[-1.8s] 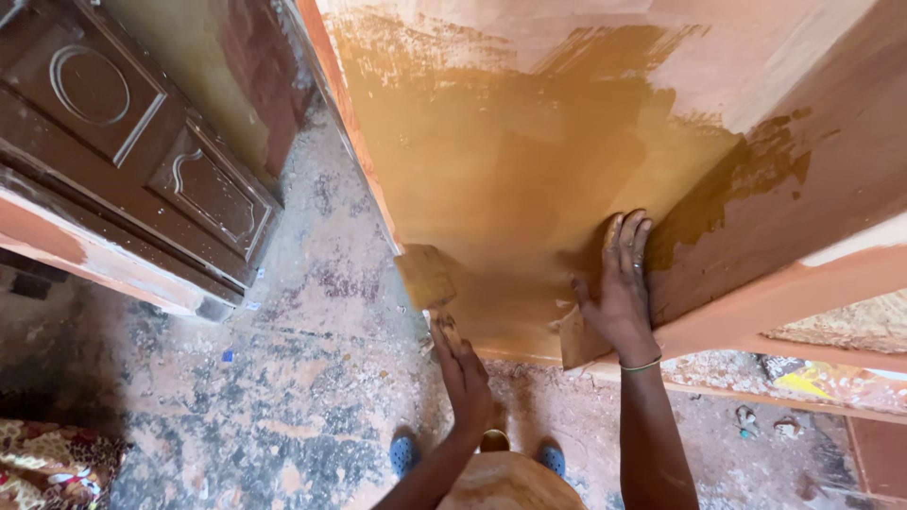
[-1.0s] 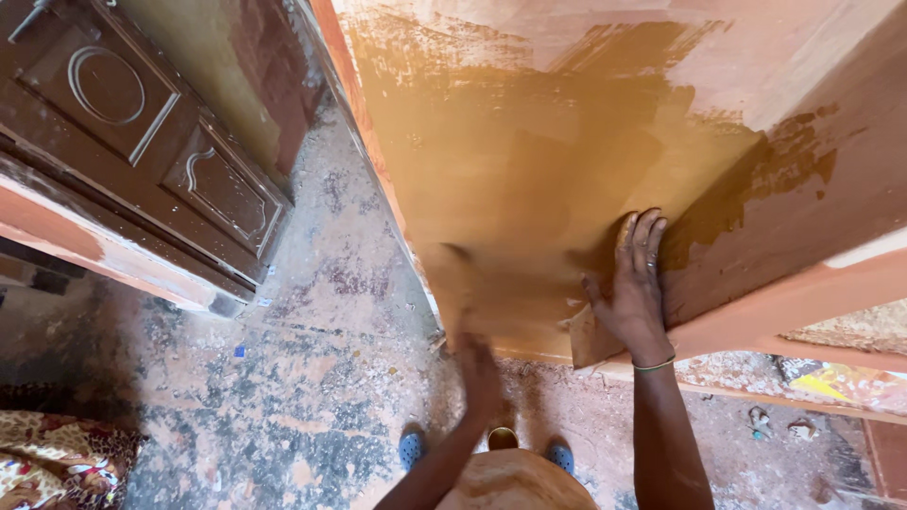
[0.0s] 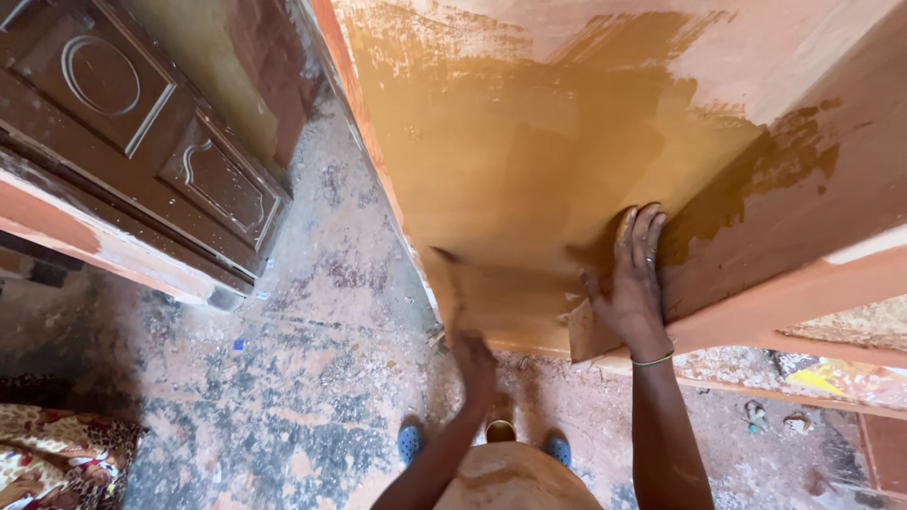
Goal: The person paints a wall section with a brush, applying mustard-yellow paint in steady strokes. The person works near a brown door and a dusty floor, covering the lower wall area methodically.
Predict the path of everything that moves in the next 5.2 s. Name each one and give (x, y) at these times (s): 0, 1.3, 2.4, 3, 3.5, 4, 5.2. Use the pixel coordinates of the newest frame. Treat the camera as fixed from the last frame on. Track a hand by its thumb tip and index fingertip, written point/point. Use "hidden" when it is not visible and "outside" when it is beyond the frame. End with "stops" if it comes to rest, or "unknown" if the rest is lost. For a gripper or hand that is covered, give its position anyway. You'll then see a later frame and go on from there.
flat paintbrush coated in mustard-yellow paint: (456, 297) (578, 293) (580, 281) (387, 257) (596, 270) (354, 250) (321, 226)
left hand: (478, 335)/(463, 313) (550, 350)/(546, 314) (548, 334)/(547, 298) (420, 308)/(397, 280) (564, 331)/(564, 294) (391, 300)/(364, 269) (367, 288)/(357, 263)
right hand: (584, 271)/(636, 208) (597, 283)/(634, 209) stops

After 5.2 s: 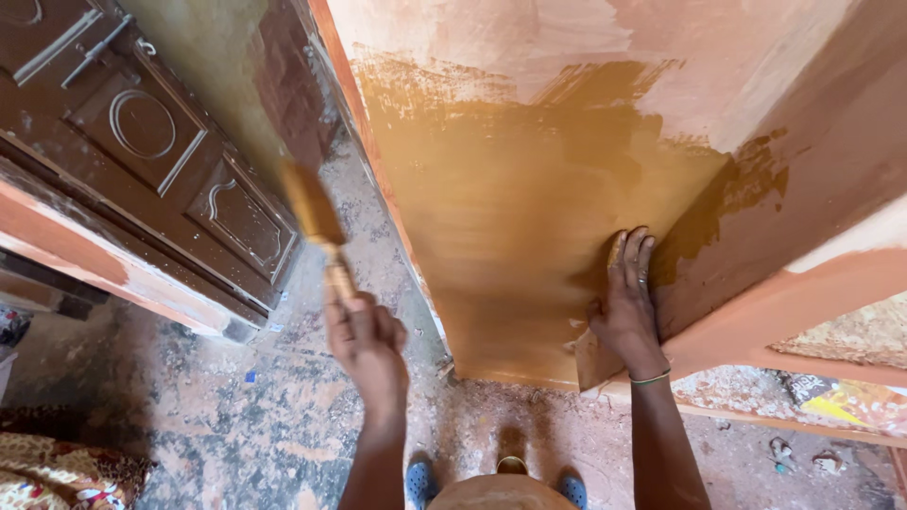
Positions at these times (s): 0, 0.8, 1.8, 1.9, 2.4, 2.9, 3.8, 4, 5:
flat paintbrush coated in mustard-yellow paint: (329, 241) (595, 304) (528, 251) (618, 250) (471, 251) (650, 295) (590, 305) (506, 298) (567, 284)
left hand: (369, 300)/(361, 276) (560, 363)/(562, 338) (418, 208)/(405, 144) (417, 209)/(404, 143) (422, 212)/(403, 144) stops
right hand: (595, 300)/(626, 230) (590, 347)/(576, 317) (552, 296)/(541, 286) (626, 286)/(618, 280) (464, 311)/(469, 281) (622, 328)/(617, 314) (552, 342)/(560, 328) (501, 344)/(496, 343) (562, 325)/(561, 308)

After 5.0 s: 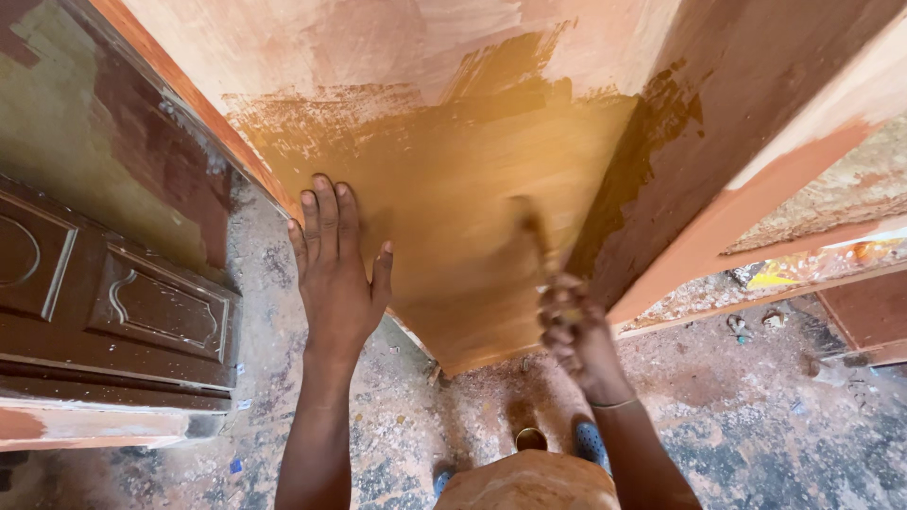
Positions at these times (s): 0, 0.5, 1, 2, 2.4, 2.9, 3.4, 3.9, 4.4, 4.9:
flat paintbrush coated in mustard-yellow paint: (544, 258) (576, 246) (565, 292) (549, 305) (587, 259) (480, 317) (524, 297) (578, 296) (560, 278) (566, 287)
left hand: (387, 244)/(340, 186) (392, 242)/(339, 186) (396, 243)/(341, 187) (393, 243)/(338, 185) (393, 244)/(339, 187) (391, 240)/(341, 182) (411, 280)/(364, 236) (416, 291)/(369, 251) stops
right hand: (555, 297)/(548, 283) (570, 284)/(573, 270) (578, 311)/(562, 303) (554, 317)/(554, 323) (581, 309)/(578, 287) (500, 349)/(496, 330) (526, 330)/(528, 315) (570, 328)/(570, 317) (556, 303)/(557, 305) (568, 304)/(564, 307)

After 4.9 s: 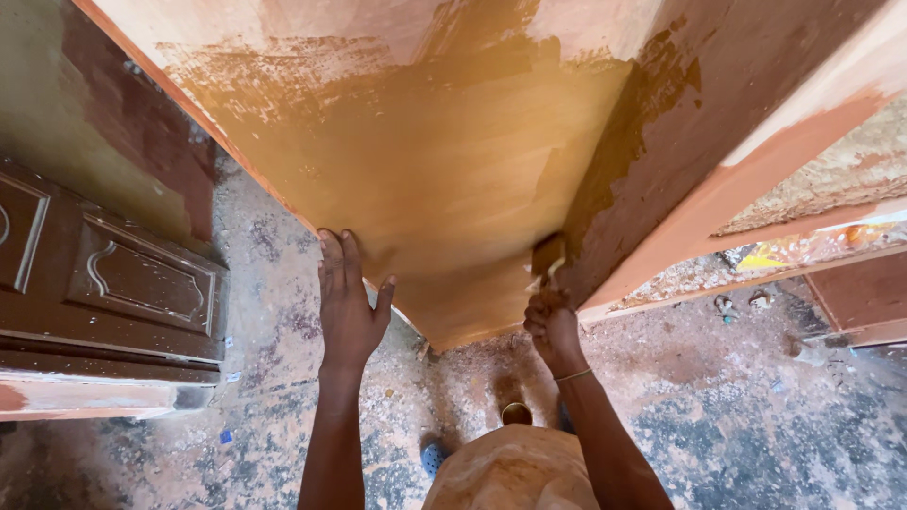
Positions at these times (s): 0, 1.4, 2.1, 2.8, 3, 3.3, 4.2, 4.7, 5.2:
flat paintbrush coated in mustard-yellow paint: (547, 272) (560, 281) (558, 281) (558, 269) (550, 276) (436, 327) (454, 277) (502, 264) (590, 244)
left hand: (393, 277)/(345, 234) (388, 278)/(342, 233) (390, 279)/(344, 233) (383, 280)/(343, 236) stops
right hand: (548, 290)/(544, 293) (554, 312)/(559, 303) (555, 308)/(557, 302) (548, 311)/(551, 298) (534, 317)/(545, 296) (469, 349)/(465, 327) (477, 323)/(471, 308) (508, 314)/(496, 320) (589, 289)/(582, 272)

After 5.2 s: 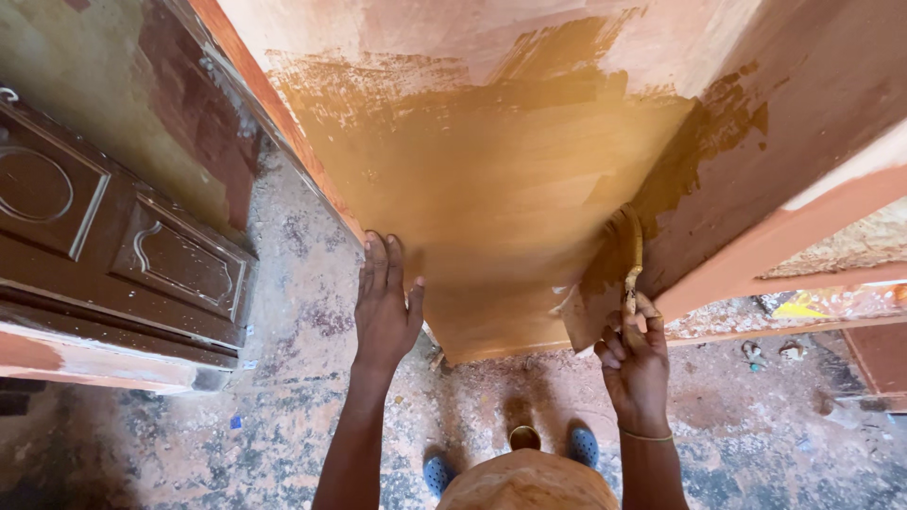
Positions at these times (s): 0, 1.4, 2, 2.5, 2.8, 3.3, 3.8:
flat paintbrush coated in mustard-yellow paint: (633, 269) (592, 236) (638, 222) (570, 328) (610, 264) (566, 262) (552, 283)
right hand: (627, 314)/(622, 297) (621, 294)/(614, 267) (623, 307)/(636, 278) (569, 354)/(570, 341) (617, 321)/(614, 296) (562, 300)/(559, 299) (569, 334)/(566, 329)

